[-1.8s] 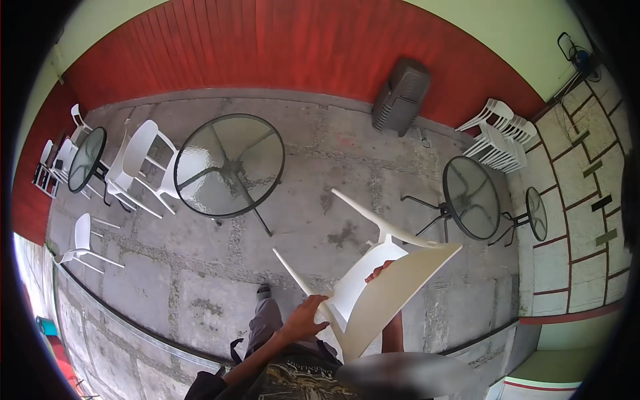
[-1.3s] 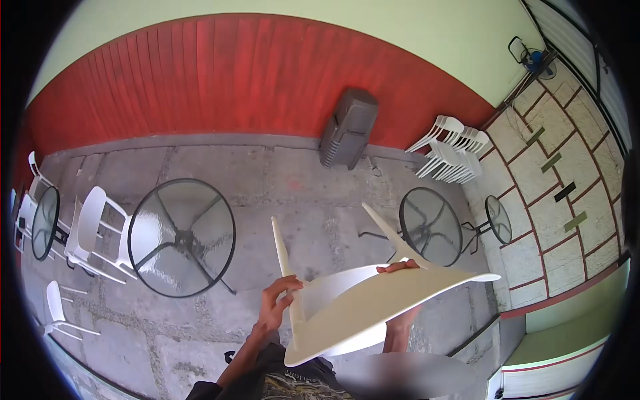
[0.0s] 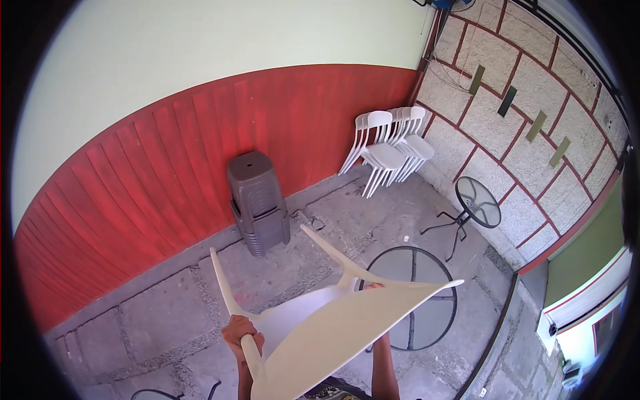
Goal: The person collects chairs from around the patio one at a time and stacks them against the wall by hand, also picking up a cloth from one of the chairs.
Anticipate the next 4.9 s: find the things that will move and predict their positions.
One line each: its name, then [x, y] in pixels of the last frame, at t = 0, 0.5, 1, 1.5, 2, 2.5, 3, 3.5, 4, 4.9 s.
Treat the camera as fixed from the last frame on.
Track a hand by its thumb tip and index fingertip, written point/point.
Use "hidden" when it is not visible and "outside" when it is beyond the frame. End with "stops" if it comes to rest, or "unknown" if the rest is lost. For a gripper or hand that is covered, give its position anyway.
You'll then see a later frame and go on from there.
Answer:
white plastic chair: [315, 320] [315, 253] [347, 240] [359, 194] [388, 180] [412, 161] [426, 158] [426, 146] [415, 137] [386, 143]
left hand: [260, 335]/[253, 336] [274, 213]/[268, 211] [321, 169]/[315, 167] [349, 133]/[344, 131] [380, 124]/[376, 124] [410, 118]/[407, 118] [426, 119]/[423, 120] [431, 117]/[426, 116] [415, 110]/[411, 118] [376, 114]/[376, 122]
right hand: [364, 296]/[367, 291] [367, 207]/[372, 211] [405, 217]/[404, 225] [405, 171]/[404, 175] [428, 155]/[428, 157] [448, 131]/[451, 134] [469, 134]/[468, 138] [452, 116]/[448, 119] [429, 106]/[425, 110] [394, 109]/[392, 114]

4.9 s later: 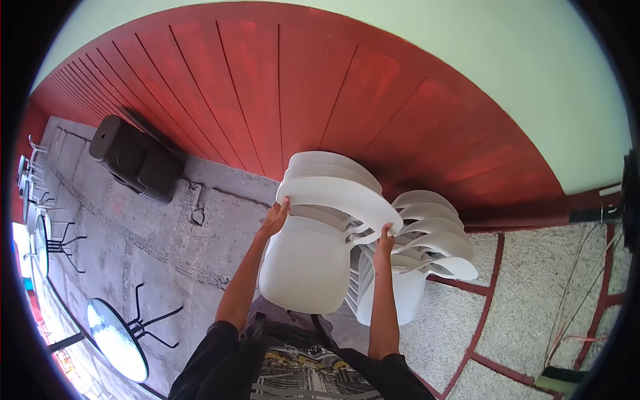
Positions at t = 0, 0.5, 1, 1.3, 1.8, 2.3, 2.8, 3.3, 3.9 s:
white plastic chair: [310, 245] [306, 245] [313, 246] [307, 247] [300, 250] [285, 252] [285, 252] [285, 252] hidden
left hand: [285, 198]/[288, 208] [287, 199]/[281, 201] [303, 225]/[303, 223] [323, 324]/[357, 318] outside outside unknown
right hand: [387, 223]/[385, 221] [375, 222]/[377, 221] [382, 212]/[384, 221] [380, 216]/[380, 217] [375, 221]/[376, 222] [350, 246]/[359, 239] [158, 310]/[156, 310] [110, 301]/[108, 301] [56, 223]/[55, 223]

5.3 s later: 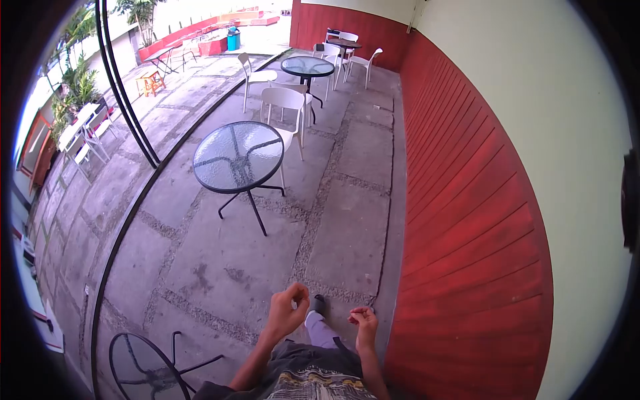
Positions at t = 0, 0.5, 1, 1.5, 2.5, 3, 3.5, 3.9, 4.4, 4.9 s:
white plastic chair: [280, 125] [280, 125] [280, 125] [280, 125] [271, 119] [272, 114] [309, 105] [350, 104] [377, 120] [396, 156]
left hand: [306, 300]/[304, 298] [292, 182]/[291, 182] [300, 97]/[302, 95] [283, 85]/[283, 84] [278, 85]/[275, 88] [280, 88]/[277, 90] [295, 101]/[290, 104] [328, 99]/[329, 103] [370, 98]/[365, 101] [412, 138]/[409, 137]
right hand: [354, 313]/[355, 311] [346, 170]/[345, 170] [322, 106]/[321, 106] [308, 88]/[307, 89] [295, 104]/[296, 109] [294, 101]/[296, 106] [322, 89]/[325, 91] [356, 76]/[356, 74] [398, 99]/[396, 112] [410, 135]/[400, 149]

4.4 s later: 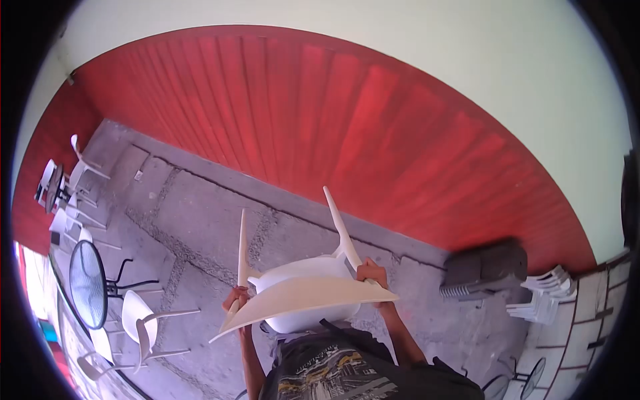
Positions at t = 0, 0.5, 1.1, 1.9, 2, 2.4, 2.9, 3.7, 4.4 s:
white plastic chair: [305, 290] [379, 282] [437, 325] [498, 353] [504, 352] [523, 345] [539, 343] [553, 341] [560, 345]
left hand: [243, 290]/[246, 299] [364, 239]/[360, 243] [476, 290]/[472, 279] [540, 336]/[537, 326] [547, 332]/[540, 323] [560, 321]/[553, 316] [571, 324]/[566, 321] [576, 328]/[574, 325] [583, 331]/[579, 330]
right hand: [362, 289]/[364, 284] [461, 292]/[450, 300] [481, 378]/[464, 381] [526, 393]/[513, 395] [529, 388]/[518, 391] [549, 369]/[538, 375] [556, 365]/[548, 371] [569, 362]/[565, 360] [573, 360]/[569, 361]

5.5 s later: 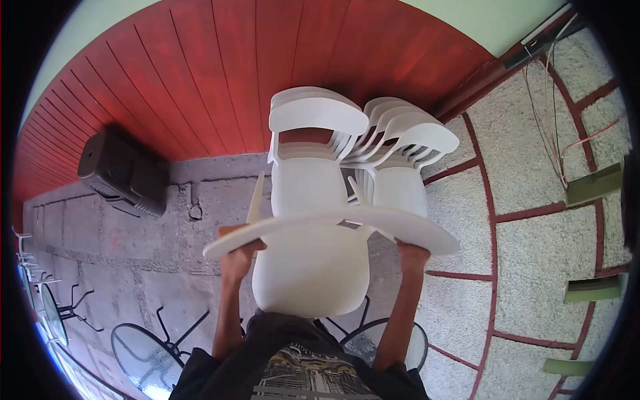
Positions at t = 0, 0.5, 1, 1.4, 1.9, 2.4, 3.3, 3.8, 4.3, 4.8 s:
white plastic chair: [312, 255] [316, 223] [313, 206] [311, 185] stops
left hand: [261, 243]/[255, 243] [275, 172]/[275, 169] [278, 142]/[276, 137] [290, 123]/[287, 117] [290, 132]/[289, 128] [290, 141]/[290, 138] [286, 150]/[272, 153] [307, 182]/[303, 178] [288, 247]/[292, 242] [299, 245]/[302, 242]
right hand: [402, 244]/[407, 230] [390, 180]/[390, 183] [374, 148]/[373, 153] [366, 131]/[367, 135] [359, 134]/[356, 133] [402, 105]/[394, 101] [398, 110]/[398, 112] [382, 126]/[382, 131] [366, 125]/[366, 122] [325, 109]/[328, 99]

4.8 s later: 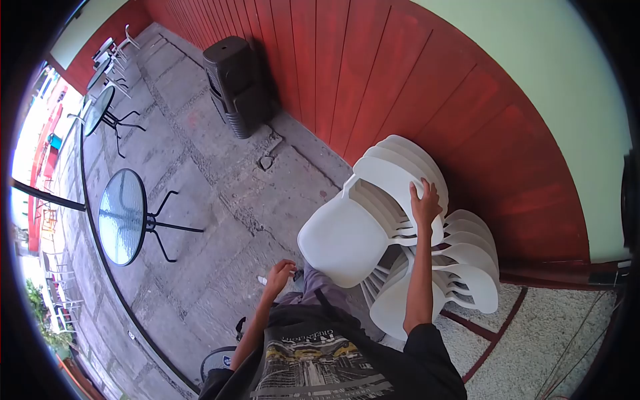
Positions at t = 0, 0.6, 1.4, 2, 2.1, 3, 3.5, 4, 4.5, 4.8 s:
white plastic chair: [352, 230] [349, 228] [336, 211] [336, 211] [336, 211] hidden hidden hidden hidden hidden
left hand: [290, 265]/[295, 265] [288, 261]/[288, 259] [228, 273]/[230, 272] [168, 169]/[170, 167] [156, 161]/[158, 159] [121, 85]/[124, 83] [122, 71]/[124, 71] [117, 78]/[118, 78] [110, 57]/[110, 58] [113, 57]/[114, 57]
right hand: [412, 187]/[424, 181] [407, 185]/[422, 181] [388, 202]/[412, 189] [212, 156]/[213, 154] [201, 139]/[202, 138] [139, 87]/[139, 88] [141, 67]/[142, 68] [119, 58]/[119, 59] [127, 49]/[127, 50] [132, 47]/[132, 48]

